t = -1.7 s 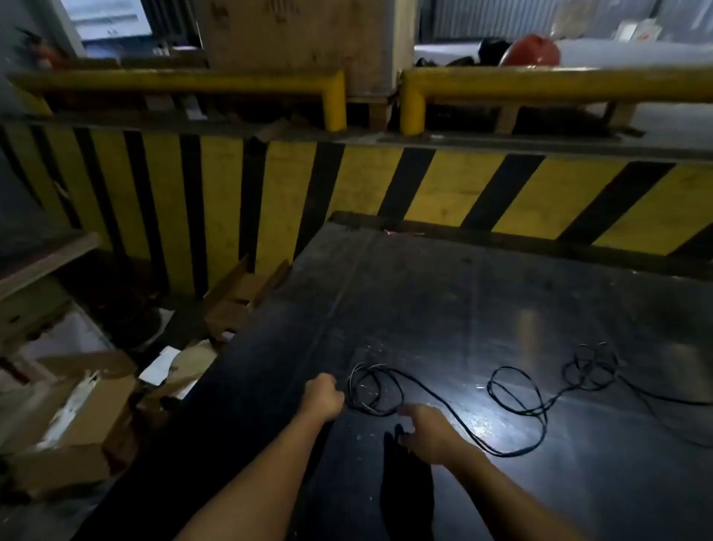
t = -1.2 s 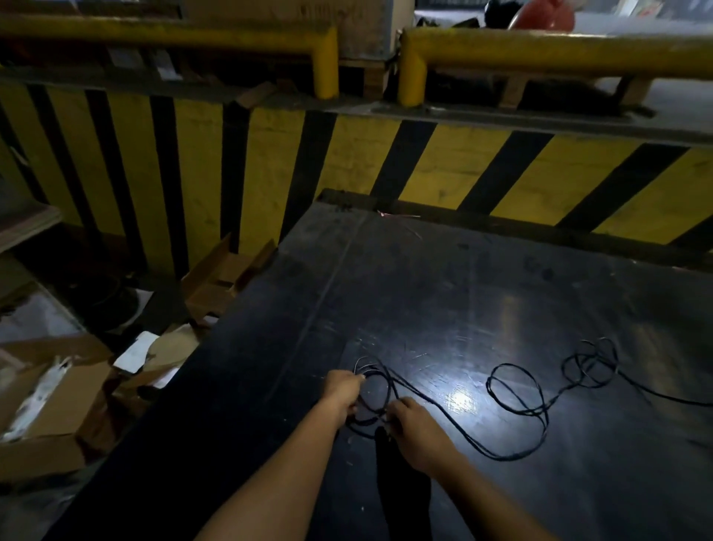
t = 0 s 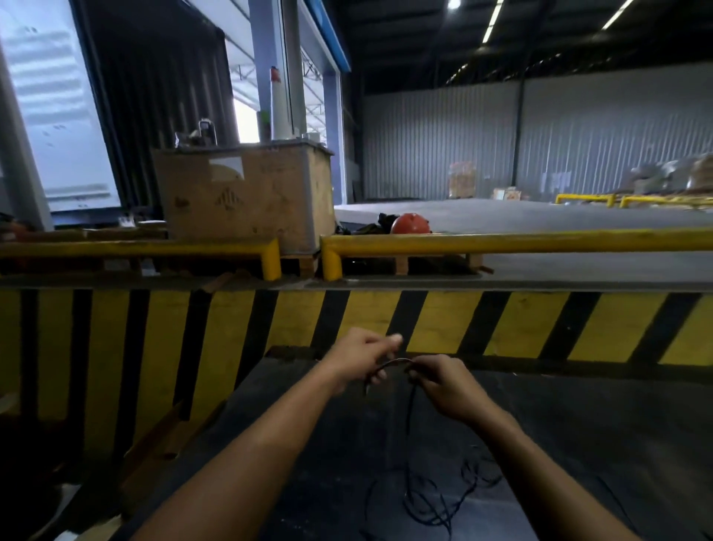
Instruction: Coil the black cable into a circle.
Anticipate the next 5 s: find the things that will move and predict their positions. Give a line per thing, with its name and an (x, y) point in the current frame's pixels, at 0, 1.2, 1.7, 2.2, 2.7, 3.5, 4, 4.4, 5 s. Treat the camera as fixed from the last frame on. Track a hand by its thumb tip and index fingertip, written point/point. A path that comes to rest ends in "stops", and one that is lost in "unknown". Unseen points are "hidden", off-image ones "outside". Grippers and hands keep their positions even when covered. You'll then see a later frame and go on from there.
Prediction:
black cable: (410, 429) (462, 433) (432, 351) (498, 398) (408, 365) (420, 307) (420, 364) (429, 312) (452, 359)
left hand: (398, 337)/(401, 349) (375, 270)/(389, 261) (455, 295)/(490, 291) (418, 365)/(428, 374) (422, 260)/(441, 246) (411, 231)/(436, 213) (432, 346)/(455, 358) (431, 248)/(456, 231) (484, 320)/(519, 323)
right hand: (410, 370)/(400, 369) (432, 400)/(440, 413) (446, 339)/(431, 347) (473, 336)/(475, 343) (401, 434)/(405, 436) (415, 405)/(412, 407) (497, 293)/(497, 298) (417, 406)/(420, 415) (491, 283)/(494, 284)

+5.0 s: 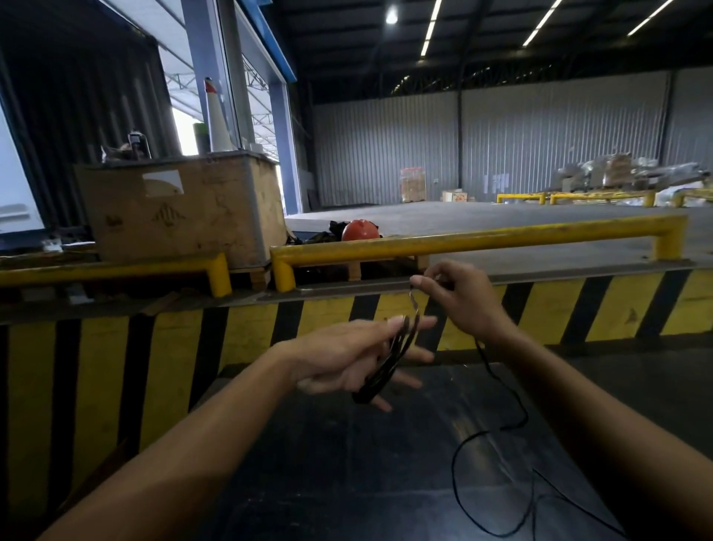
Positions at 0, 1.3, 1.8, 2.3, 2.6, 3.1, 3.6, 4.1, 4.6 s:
black cable: (388, 359) (357, 317) (374, 376) (356, 323) (355, 371) (359, 296) (359, 399) (354, 368) (387, 453)
left hand: (402, 320)/(434, 319) (349, 268)/(365, 263) (386, 335)/(420, 344) (356, 281)/(377, 276) (371, 328)/(398, 341) (348, 252)/(374, 244) (374, 352)/(410, 367) (360, 323)/(389, 317) (400, 375)/(410, 453)
right hand: (414, 283)/(418, 285) (380, 418)/(393, 432) (442, 281)/(446, 294) (369, 360)/(370, 387) (395, 314)/(408, 322) (353, 423)/(366, 444) (416, 322)/(422, 322) (360, 434)/(375, 458) (419, 400)/(409, 418)

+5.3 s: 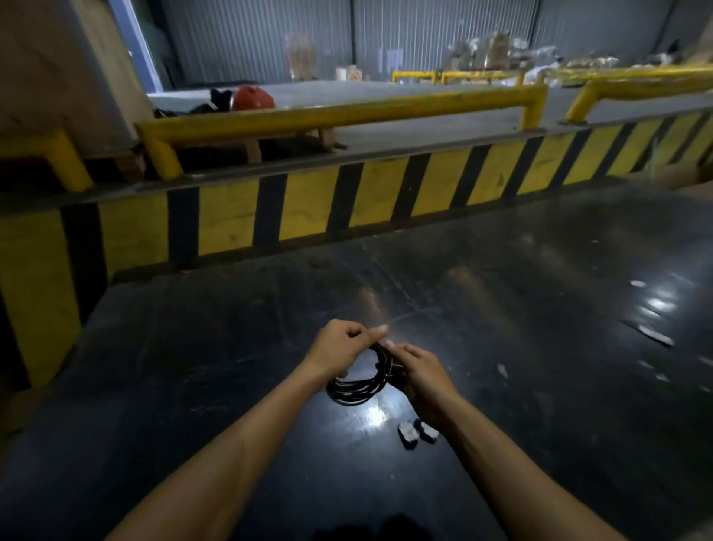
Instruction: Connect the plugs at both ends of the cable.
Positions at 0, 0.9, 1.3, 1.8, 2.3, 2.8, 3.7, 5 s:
black cable: (359, 377) (337, 446) (333, 431) (348, 331) (360, 318) (367, 310) (375, 295) (389, 287)
black cable strap with white label: (408, 434) (393, 411) (388, 403) (377, 279) (389, 255) (393, 249) (427, 214) (407, 247)
left hand: (385, 324)/(365, 354) (347, 407)/(350, 415) (343, 388)/(345, 394) (369, 285)/(368, 300) (386, 272)/(385, 285) (389, 266)/(388, 278) (389, 248)/(389, 266) (375, 241)/(389, 245)
right hand: (383, 344)/(376, 354) (407, 428)/(405, 428) (384, 401)/(391, 400) (374, 282)/(368, 278) (383, 260)/(381, 254) (389, 259)/(385, 255) (412, 218)/(415, 215) (395, 272)/(383, 243)

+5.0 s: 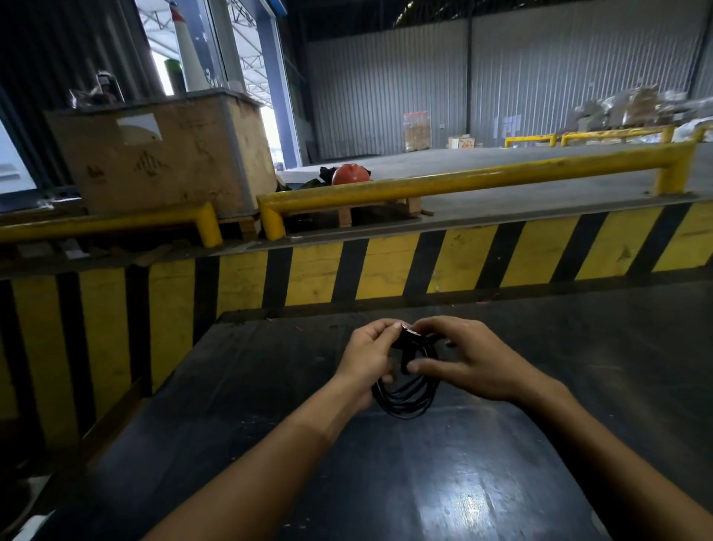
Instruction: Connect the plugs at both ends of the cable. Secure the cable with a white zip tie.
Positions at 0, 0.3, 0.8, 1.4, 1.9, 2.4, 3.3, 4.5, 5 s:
black cable: (405, 379) (411, 387) (413, 403) (426, 430) (384, 475) (392, 470) (407, 408) (417, 358) (423, 356)
black cable strap with white label: (410, 341) (416, 350) (410, 366) (443, 398) (404, 462) (413, 456) hidden (440, 384) (445, 381)
black cable strap with white label: outside outside outside outside outside (444, 486) (428, 387) (472, 322) (439, 335)
left hand: (400, 324)/(415, 330) (406, 333)/(419, 342) (409, 344)/(419, 359) (421, 435)/(417, 416) (384, 468)/(374, 439) (398, 452)/(402, 438) (412, 369)/(408, 381) (403, 338)/(404, 329) (411, 332)/(410, 322)
right hand: (408, 364)/(404, 328) (415, 361)/(416, 335) (417, 366)/(413, 357) (446, 399)/(444, 394) outside (441, 487)/(445, 509) (428, 383)/(424, 381) (462, 328)/(459, 321) (435, 337)/(426, 337)

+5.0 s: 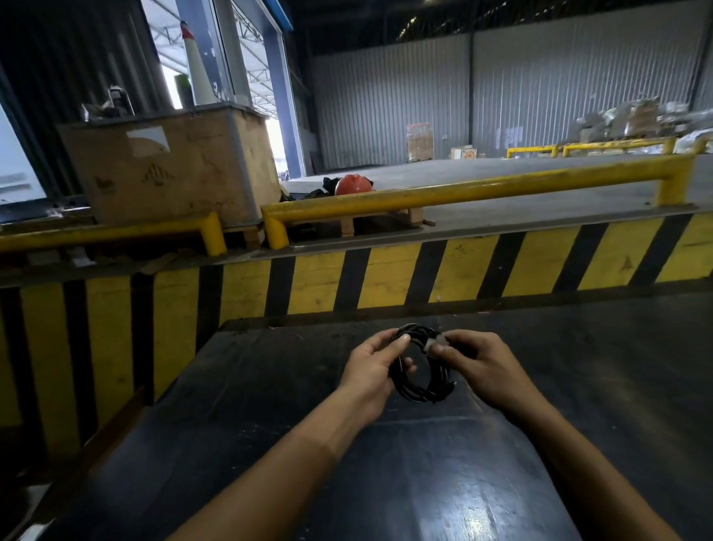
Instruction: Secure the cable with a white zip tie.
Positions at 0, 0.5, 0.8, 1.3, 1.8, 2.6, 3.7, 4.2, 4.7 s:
black cable: (421, 365) (431, 377) (435, 380) (435, 387) (438, 392) (439, 391) (424, 438) (431, 427) (415, 481)
black cable strap with white label: (443, 389) (448, 407) (453, 413) (453, 420) (456, 425) (454, 422) (425, 474) (422, 456) (398, 497)
black cable strap with white label: (436, 344) (434, 356) (435, 364) (431, 367) (437, 363) (438, 350) (436, 401) (448, 400) (437, 467)
left hand: (410, 341)/(409, 331) (419, 349)/(422, 340) (427, 350)/(433, 342) (426, 354)/(432, 346) (430, 357)/(438, 350) (435, 362)/(445, 353) (421, 412)/(437, 400) (424, 441)/(423, 417) (403, 478)/(392, 471)
right hand: (433, 346)/(425, 346) (437, 356)/(430, 357) (433, 373)/(426, 364) (444, 384)/(437, 381) (442, 382)/(435, 377) (449, 370)/(443, 358) (437, 388)/(443, 380) (457, 395)/(459, 397) (431, 468)/(443, 470)

